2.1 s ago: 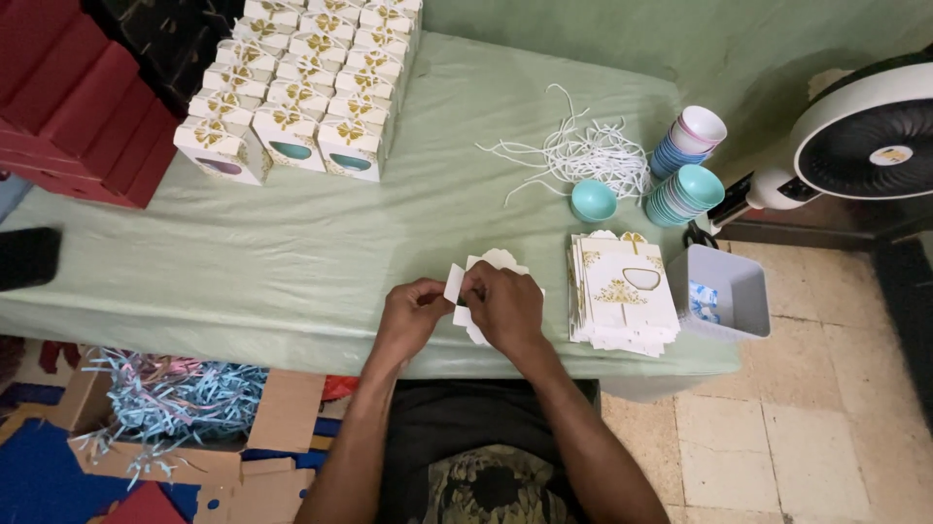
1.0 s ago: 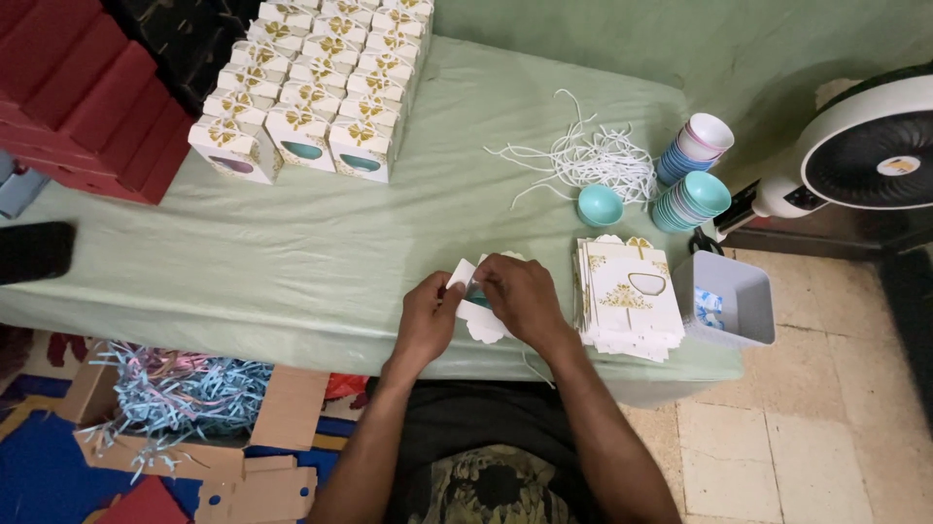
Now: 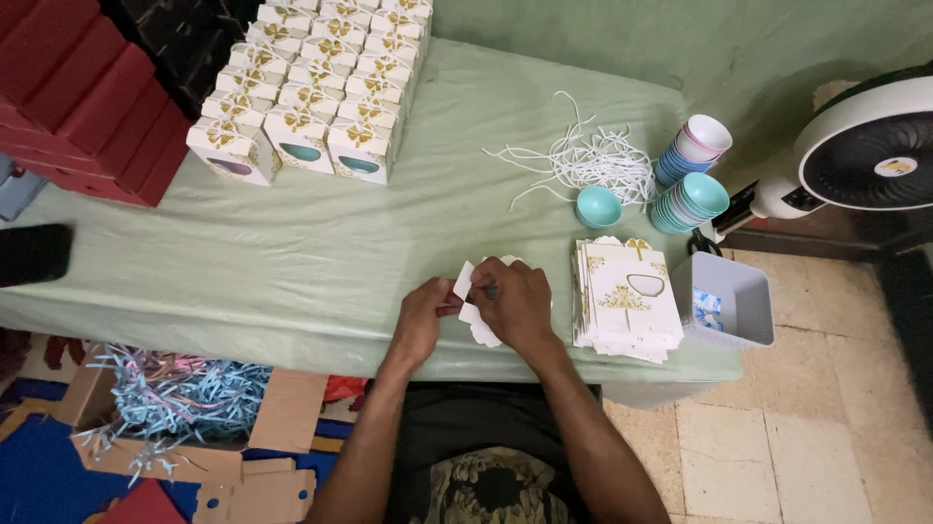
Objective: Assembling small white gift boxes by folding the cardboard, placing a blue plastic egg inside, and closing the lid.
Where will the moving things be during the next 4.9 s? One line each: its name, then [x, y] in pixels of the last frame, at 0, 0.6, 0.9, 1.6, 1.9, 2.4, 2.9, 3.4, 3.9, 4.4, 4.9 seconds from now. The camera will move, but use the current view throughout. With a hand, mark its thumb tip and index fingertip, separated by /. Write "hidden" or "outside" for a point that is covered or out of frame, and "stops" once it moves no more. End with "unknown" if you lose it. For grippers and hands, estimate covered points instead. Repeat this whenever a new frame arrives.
left hand: [444, 281]/[466, 290] [456, 291]/[462, 295] [458, 289]/[464, 298] [418, 293]/[424, 296] [421, 302]/[422, 303] [409, 309]/[410, 295] [444, 300]/[448, 299] stops
right hand: [474, 291]/[476, 283] [473, 294]/[471, 275] [473, 295]/[470, 275] [561, 284]/[562, 273] [520, 343]/[557, 291] [510, 331]/[543, 269] [530, 312]/[527, 325] [531, 311]/[524, 313] stops

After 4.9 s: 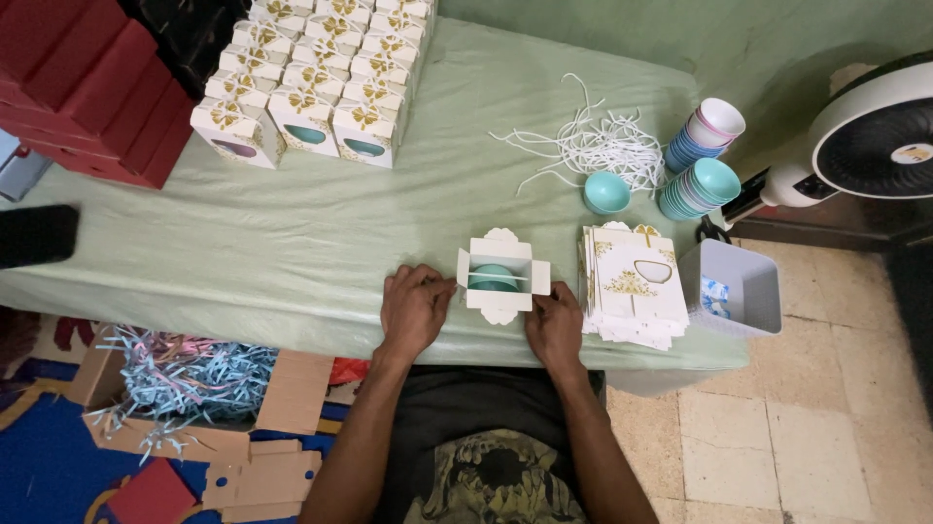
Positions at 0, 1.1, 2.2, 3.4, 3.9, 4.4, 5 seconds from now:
white string: [496, 275] [465, 271] stops
left hand: [449, 286]/[458, 288] [438, 301]/[434, 249] [495, 319]/[479, 265] [482, 287]/[476, 263] [483, 252]/[477, 227] [484, 254]/[483, 237] [504, 283]/[501, 264]
right hand: [532, 298]/[526, 299] [527, 307]/[561, 265] [509, 320]/[531, 264] [529, 303]/[523, 269] [498, 324]/[514, 274] [517, 288]/[513, 274] [509, 279]/[530, 249]

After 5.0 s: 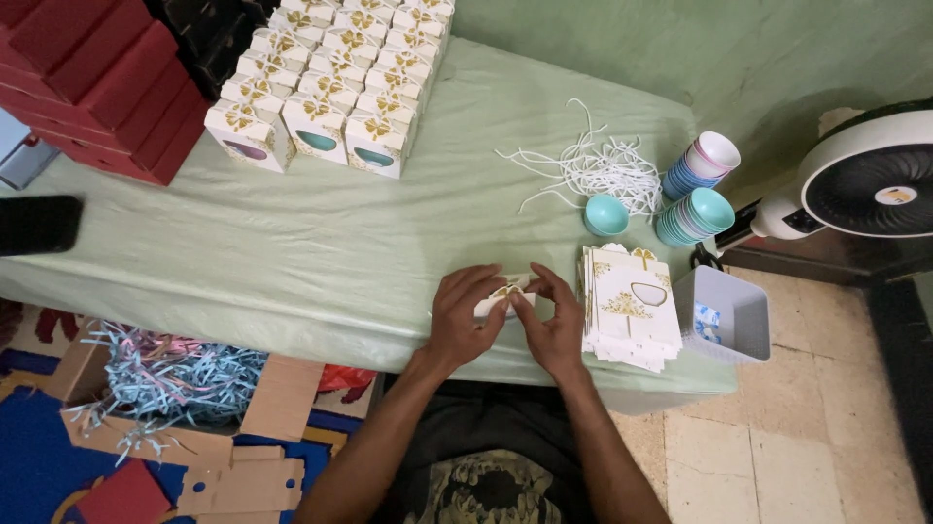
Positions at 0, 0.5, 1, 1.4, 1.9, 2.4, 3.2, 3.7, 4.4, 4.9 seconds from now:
left hand: [508, 299]/[506, 281] [505, 300]/[507, 288] [506, 298]/[505, 297] [500, 294]/[499, 294] [494, 287]/[495, 283] [495, 286]/[494, 273] [499, 276]/[499, 278] [497, 277]/[499, 279] [493, 281]/[490, 279] [491, 280]/[484, 287]
right hand: [513, 296]/[534, 267] [524, 281]/[512, 280] [505, 280]/[508, 273] [505, 280]/[508, 269] [506, 275]/[508, 263] [508, 277]/[510, 259] [517, 275]/[531, 248] [517, 275]/[522, 283] [517, 282]/[523, 287] [512, 285]/[520, 297]

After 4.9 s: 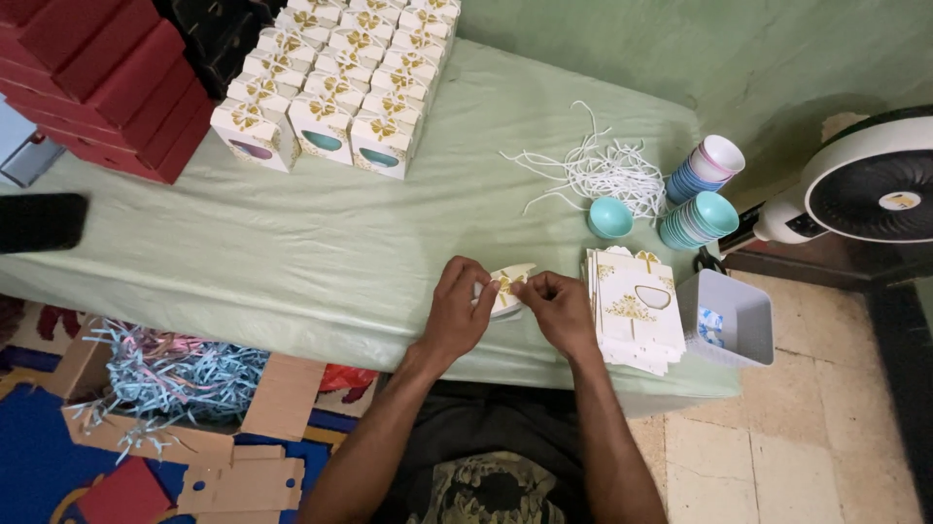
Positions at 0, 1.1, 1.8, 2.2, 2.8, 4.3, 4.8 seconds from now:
left hand: [495, 281]/[488, 288] [506, 282]/[499, 290] [508, 280]/[499, 288] [508, 280]/[498, 285] [508, 279]/[500, 281] [498, 275]/[504, 268] [496, 276]/[503, 269]
right hand: [516, 286]/[523, 298] [518, 295]/[529, 303] [535, 282]/[531, 294] [532, 282]/[536, 291] [521, 285]/[520, 262] [534, 285]/[537, 258] [531, 286]/[528, 261]

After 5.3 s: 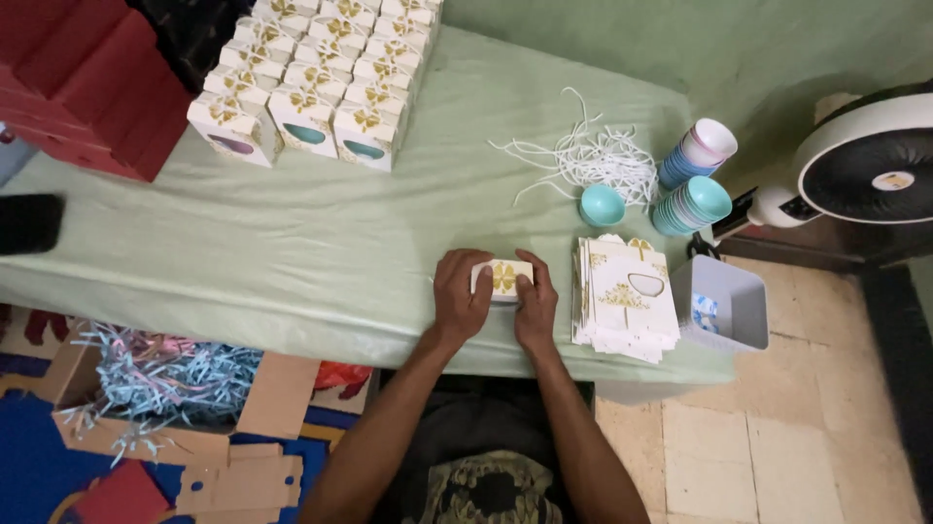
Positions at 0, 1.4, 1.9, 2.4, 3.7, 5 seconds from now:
white string: hidden [460, 274] [457, 271] [457, 266] [503, 255] [507, 256]
left hand: [487, 261]/[492, 255] [447, 286]/[453, 268] [439, 272]/[442, 263] [470, 272]/[467, 261] [501, 265]/[502, 265] [503, 264]/[509, 260]
right hand: [520, 274]/[519, 252] [543, 303]/[536, 267] [551, 291]/[550, 277] [541, 275]/[539, 271] [513, 256]/[508, 251] [511, 259]/[511, 251]

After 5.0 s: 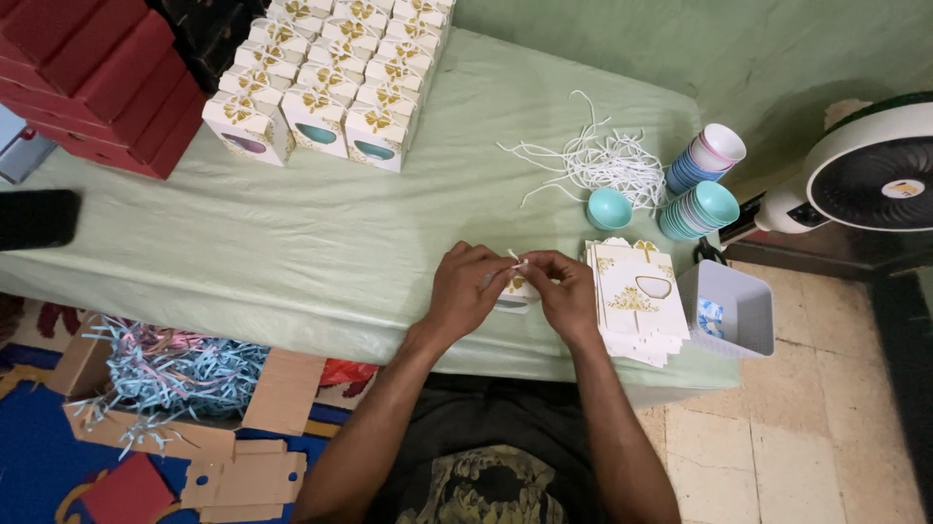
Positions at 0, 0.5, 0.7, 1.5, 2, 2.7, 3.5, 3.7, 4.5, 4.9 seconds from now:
left hand: [512, 270]/[518, 266] [514, 274]/[512, 256] [513, 272]/[523, 253] [510, 272]/[513, 267] [513, 266]/[511, 263] [514, 263]/[507, 262] [508, 263]/[503, 262] [504, 263]/[502, 263] [504, 271]/[504, 271] [509, 262]/[500, 259]
right hand: [520, 266]/[520, 258] [521, 265]/[516, 260] [520, 267]/[514, 264] [519, 265]/[533, 244] [523, 264]/[517, 263] [516, 283]/[513, 271] [529, 266]/[525, 261] [532, 267]/[529, 264] [520, 259]/[518, 252] [519, 261]/[525, 257]

